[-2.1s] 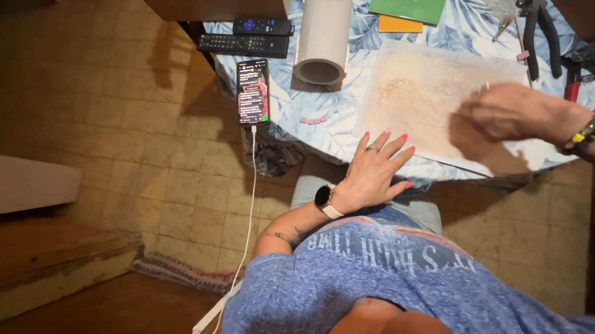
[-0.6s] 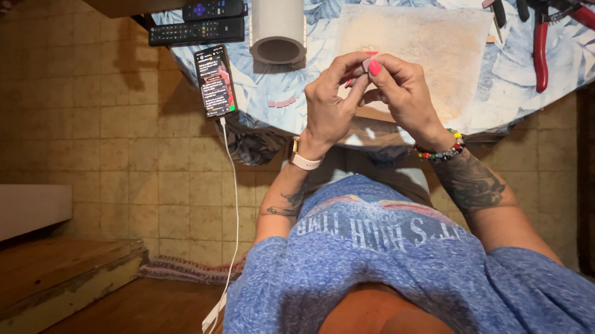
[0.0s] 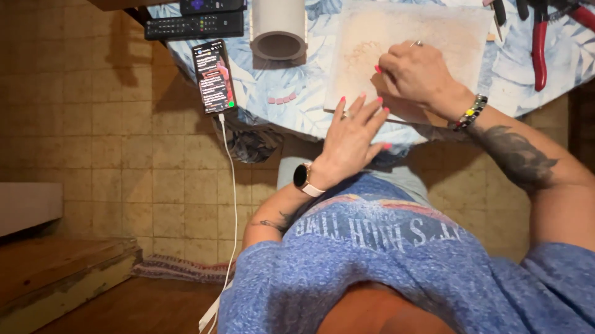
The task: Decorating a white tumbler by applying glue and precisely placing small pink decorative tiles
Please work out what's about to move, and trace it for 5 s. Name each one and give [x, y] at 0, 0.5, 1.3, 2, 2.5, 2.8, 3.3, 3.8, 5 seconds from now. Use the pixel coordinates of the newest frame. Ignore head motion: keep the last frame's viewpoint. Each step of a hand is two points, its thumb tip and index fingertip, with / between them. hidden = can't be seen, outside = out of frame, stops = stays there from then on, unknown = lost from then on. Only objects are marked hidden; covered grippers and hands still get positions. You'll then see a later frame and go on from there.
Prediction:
left hand: [386, 145]/[387, 110] [387, 153]/[389, 113] [375, 66]/[371, 48] [377, 81]/[372, 54] [390, 151]/[391, 117] [386, 154]/[391, 119] stops
right hand: [384, 68]/[393, 73] [400, 104]/[408, 99] [378, 55]/[366, 66] [382, 65]/[389, 73] [407, 104]/[422, 106] [385, 90]/[393, 86] [416, 112]/[420, 109] [395, 99]/[407, 99] [414, 117]/[418, 107]

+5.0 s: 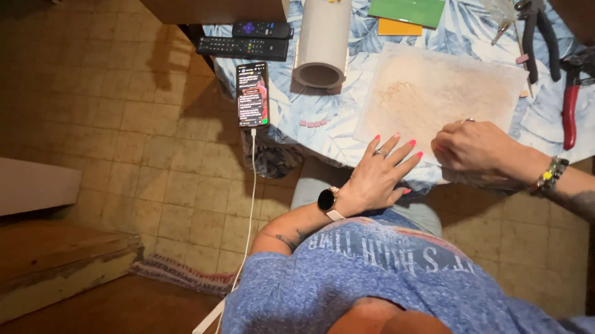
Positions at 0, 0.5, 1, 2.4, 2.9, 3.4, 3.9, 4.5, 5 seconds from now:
small pink tile: hidden hidden hidden hidden hidden hidden hidden [419, 120] [434, 105]
left hand: [405, 192]/[420, 157] [404, 191]/[421, 157] [401, 190]/[419, 157] [405, 192]/[421, 156] [400, 189]/[420, 157] [403, 191]/[420, 156] [405, 190]/[421, 155] [424, 128]/[423, 114] [429, 116]/[431, 100]
right hand: [440, 158]/[444, 149] [428, 147]/[432, 142] [409, 118]/[418, 120] [424, 138]/[434, 141] [401, 111]/[409, 108] [413, 120]/[422, 122] [463, 153]/[461, 158] [424, 115]/[413, 130] [437, 101]/[417, 118]

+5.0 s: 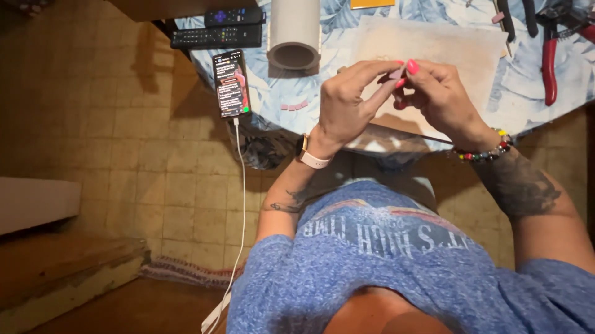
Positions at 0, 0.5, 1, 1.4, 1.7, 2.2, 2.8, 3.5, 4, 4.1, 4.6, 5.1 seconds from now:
left hand: [400, 81]/[400, 64] [393, 85]/[397, 62] [400, 157]/[408, 127] [404, 159]/[406, 125] [398, 159]/[406, 128] [400, 161]/[408, 127] [401, 164]/[409, 125] [404, 168]/[410, 127] [405, 169]/[411, 125] [406, 168]/[410, 126] [398, 166]/[409, 127] [396, 164]/[411, 128]
right hand: [407, 66]/[391, 87] [392, 76]/[392, 94] [426, 114]/[443, 120] [423, 109]/[435, 113] [394, 85]/[402, 83] [425, 118]/[427, 110] [424, 119]/[432, 113] [423, 119]/[432, 113] [415, 119]/[422, 113] [429, 125]/[434, 118] [406, 114]/[413, 109] [386, 85]/[395, 84]

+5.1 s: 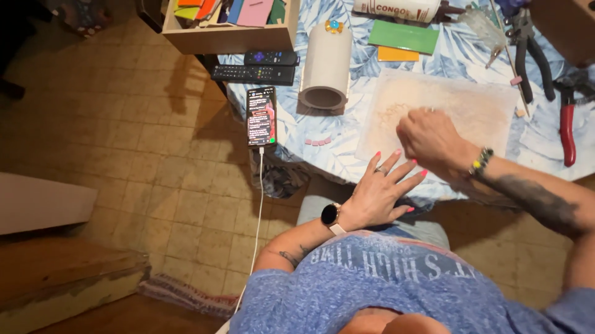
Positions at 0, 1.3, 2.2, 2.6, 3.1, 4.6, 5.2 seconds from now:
left hand: [408, 209]/[424, 176] [404, 208]/[424, 175] [405, 209]/[426, 174] [404, 208]/[425, 174] [411, 135]/[402, 102] [417, 210]/[428, 175] [415, 214]/[428, 176]
right hand: [402, 134]/[410, 133] [410, 148]/[416, 142] [440, 169]/[443, 162] [424, 160]/[426, 152] [433, 76]/[435, 96] [439, 165]/[448, 165] [423, 155]/[429, 154]

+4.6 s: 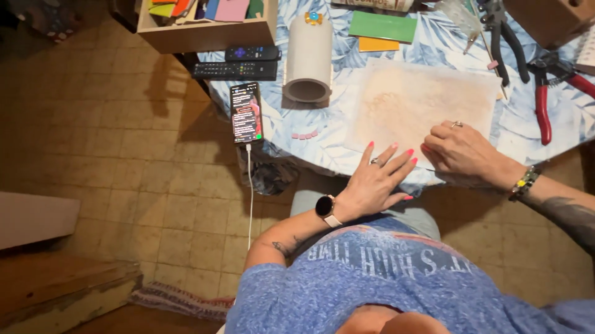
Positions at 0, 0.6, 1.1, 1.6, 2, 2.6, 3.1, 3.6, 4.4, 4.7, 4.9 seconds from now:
left hand: [407, 197]/[417, 162] [406, 201]/[417, 162] [398, 143]/[394, 119] [389, 108]/[397, 85] [390, 106]/[395, 80] [407, 186]/[412, 161] [403, 196]/[412, 166] [383, 123]/[395, 100] [387, 109]/[390, 93] [390, 116]/[384, 89] [391, 137]/[384, 118]
right hand: [426, 151]/[435, 150] [410, 142]/[416, 141] [415, 104]/[421, 114] [396, 94]/[388, 103] [392, 98]/[385, 106] [400, 122]/[405, 123] [426, 157]/[427, 151] [391, 119]/[393, 125] [402, 94]/[393, 111] [399, 100]/[399, 116] [398, 101]/[399, 116]

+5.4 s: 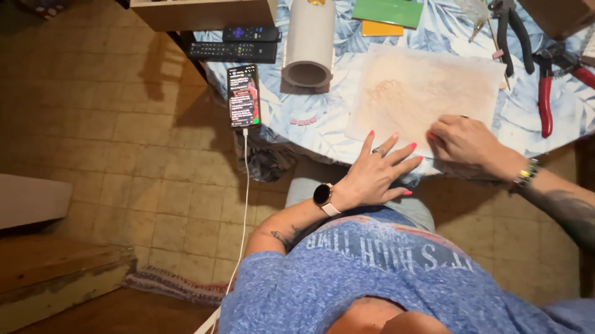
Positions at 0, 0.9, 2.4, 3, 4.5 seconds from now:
left hand: [408, 193]/[421, 158] [402, 192]/[415, 153] [393, 92]/[400, 85] [381, 109]/[390, 88] [380, 115]/[380, 97]
right hand: [429, 136]/[440, 140] [393, 103]/[401, 106] [395, 91]/[386, 97] [389, 96]/[390, 114] [389, 99]/[384, 110]

